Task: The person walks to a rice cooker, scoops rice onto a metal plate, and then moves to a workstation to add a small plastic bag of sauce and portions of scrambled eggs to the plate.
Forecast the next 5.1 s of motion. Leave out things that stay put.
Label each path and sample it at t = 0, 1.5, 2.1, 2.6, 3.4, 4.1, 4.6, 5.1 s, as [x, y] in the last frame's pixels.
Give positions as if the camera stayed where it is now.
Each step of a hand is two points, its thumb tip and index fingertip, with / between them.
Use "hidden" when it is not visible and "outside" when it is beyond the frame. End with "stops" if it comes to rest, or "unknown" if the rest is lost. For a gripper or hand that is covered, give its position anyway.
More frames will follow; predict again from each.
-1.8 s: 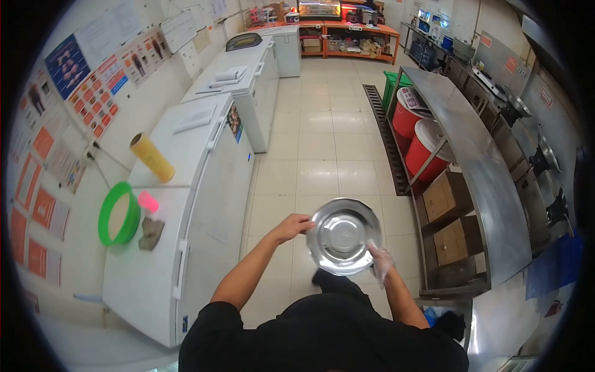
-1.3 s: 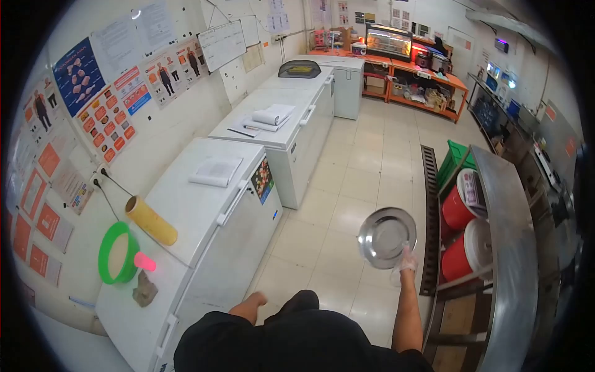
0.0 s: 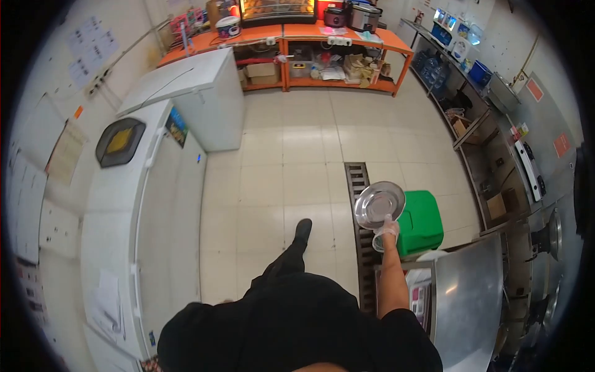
round metal plate: [379, 206] [403, 48] [388, 37] stops
teal rice scoop: hidden [370, 26] [368, 29] [364, 27] [356, 30] stops
large silver rice cooker lid: [366, 8] [366, 8] [366, 8] [366, 8] [363, 9] outside [390, 3] [388, 3]
left hand: [235, 301]/[233, 298] [363, 47]/[361, 49] [369, 34]/[364, 33] [364, 31]/[362, 32] [358, 33]/[359, 36] stops
right hand: [383, 214]/[384, 222] [410, 53]/[409, 54] [394, 39]/[393, 40] [394, 32]/[396, 34] [352, 0]/outside outside [406, 1]/[406, 1] [394, 17]/[394, 19]

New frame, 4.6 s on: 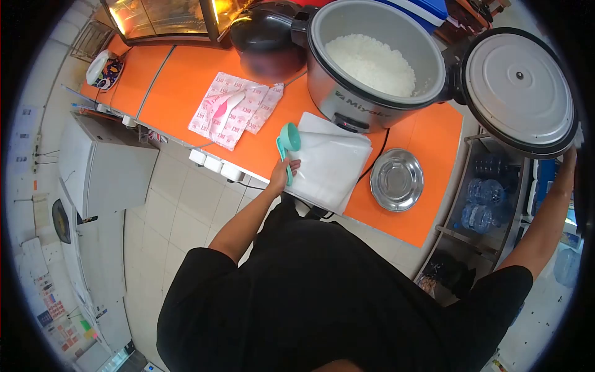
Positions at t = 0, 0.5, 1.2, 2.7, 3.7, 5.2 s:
teal rice scoop: [287, 143] [289, 141] [250, 121] [311, 140] [396, 58] [347, 64]
large silver rice cooker lid: [519, 88] [508, 100] stops
left hand: [286, 155]/[291, 155] [286, 154]/[290, 152] [256, 140]/[252, 140] [306, 162]/[300, 158] [298, 73]/[298, 68] [298, 5]/[298, 8]
right hand: [563, 138]/[563, 132] [459, 188]/[454, 185] [302, 171]/[315, 138] [312, 165]/[330, 146] [410, 103]/[407, 89] [370, 80]/[371, 80]

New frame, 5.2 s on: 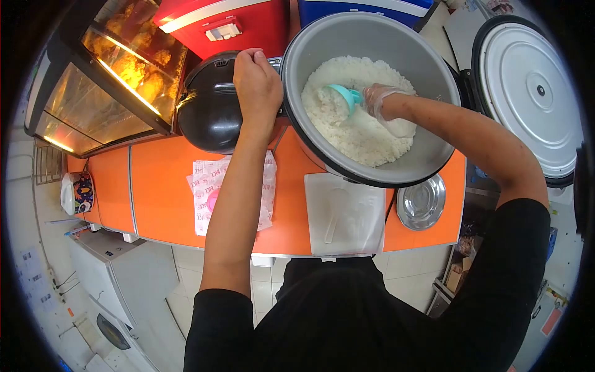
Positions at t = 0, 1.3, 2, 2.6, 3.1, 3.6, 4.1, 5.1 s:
teal rice scoop: [345, 97] [344, 119] [331, 124] [407, 94] [478, 207] [432, 211] [438, 206] [393, 79]
left hand: [260, 50]/[259, 52] [261, 55]/[259, 57] [260, 54]/[258, 58] [252, 44]/[249, 48] [382, 230]/[379, 225] [398, 209]/[392, 208] [397, 210]/[392, 209] [266, 57]/[265, 59]
right hand: [377, 106]/[376, 104] [381, 137]/[381, 136] [356, 138]/[362, 137] [424, 125]/[419, 120] [479, 227]/[471, 219] [441, 223]/[445, 214] [440, 225]/[442, 216] [414, 92]/[410, 83]

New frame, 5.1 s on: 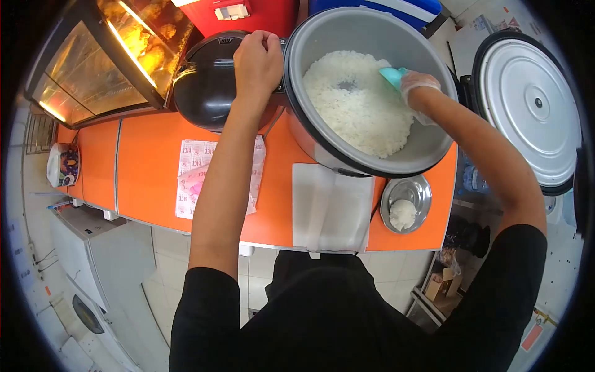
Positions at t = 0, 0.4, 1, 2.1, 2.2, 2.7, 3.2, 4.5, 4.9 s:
teal rice scoop: [394, 77] [372, 92] [339, 100] [349, 105] [351, 102] [450, 137] [438, 192] [426, 205] [417, 209]
left hand: [274, 34]/[271, 37] [276, 31]/[273, 37] [276, 31]/[273, 39] [274, 30]/[272, 36] [273, 29]/[271, 35] [272, 31]/[269, 37] [369, 214]/[366, 210] [386, 214]/[383, 210] [387, 216]/[382, 211]
right hand: [413, 91]/[410, 83] [401, 106]/[398, 104] [369, 114]/[369, 110] [370, 117]/[370, 109] [374, 116]/[373, 110] [461, 181]/[450, 170] [439, 207]/[439, 200] [438, 213]/[440, 199] [434, 219]/[433, 202]

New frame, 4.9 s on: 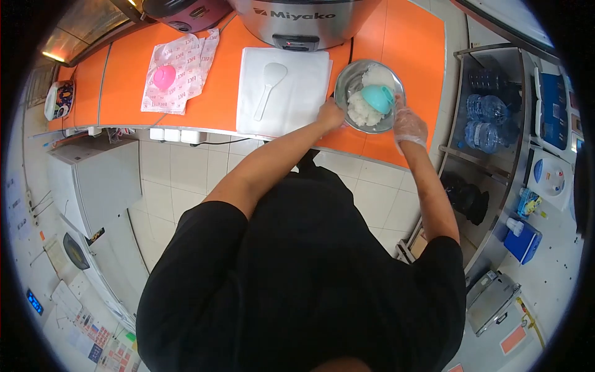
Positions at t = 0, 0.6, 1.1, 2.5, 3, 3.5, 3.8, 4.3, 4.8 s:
teal rice scoop: [379, 99] [378, 101] [400, 94] [405, 113] outside outside outside outside outside
left hand: [342, 105]/[339, 101] [346, 106]/[341, 100] [344, 104]/[342, 104] [324, 113]/[326, 116] [239, 86]/[242, 89] [210, 214]/[207, 216] [212, 202]/[211, 203] [210, 176]/[210, 178] [215, 163]/[213, 163]
right hand: [402, 114]/[401, 94] [394, 115]/[396, 98] [409, 106]/[416, 96] [408, 136]/[412, 129] outside outside outside outside outside

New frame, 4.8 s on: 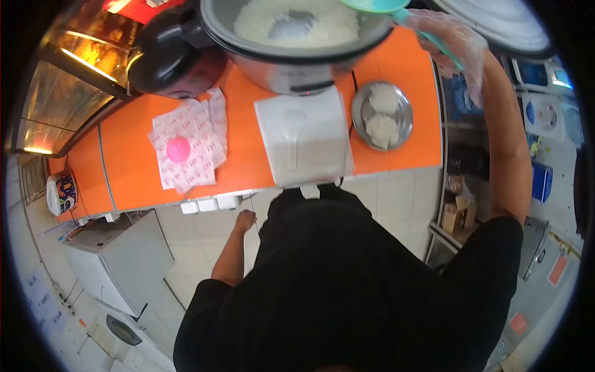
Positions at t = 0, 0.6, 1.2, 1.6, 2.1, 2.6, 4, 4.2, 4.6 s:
teal rice scoop: [387, 7] [400, 133] [396, 121] [323, 129] [311, 124] [319, 124] stops
large silver rice cooker lid: [493, 20] [493, 20] [493, 20] [493, 20] [493, 20] [493, 20] hidden [267, 9] [296, 1]
left hand: [254, 217]/[252, 217] [257, 211]/[254, 217] [308, 147]/[295, 133] [273, 141]/[265, 130] [266, 142]/[267, 129] [268, 140]/[260, 124] [286, 136]/[278, 127] [308, 152]/[305, 143] [362, 176]/[359, 168]
right hand: [432, 55]/[410, 32] [415, 153]/[421, 137] [402, 148]/[401, 141] [340, 153]/[343, 133] [325, 151]/[328, 135] [319, 144]/[328, 134] outside [322, 39]/outside [422, 109]/[425, 107]

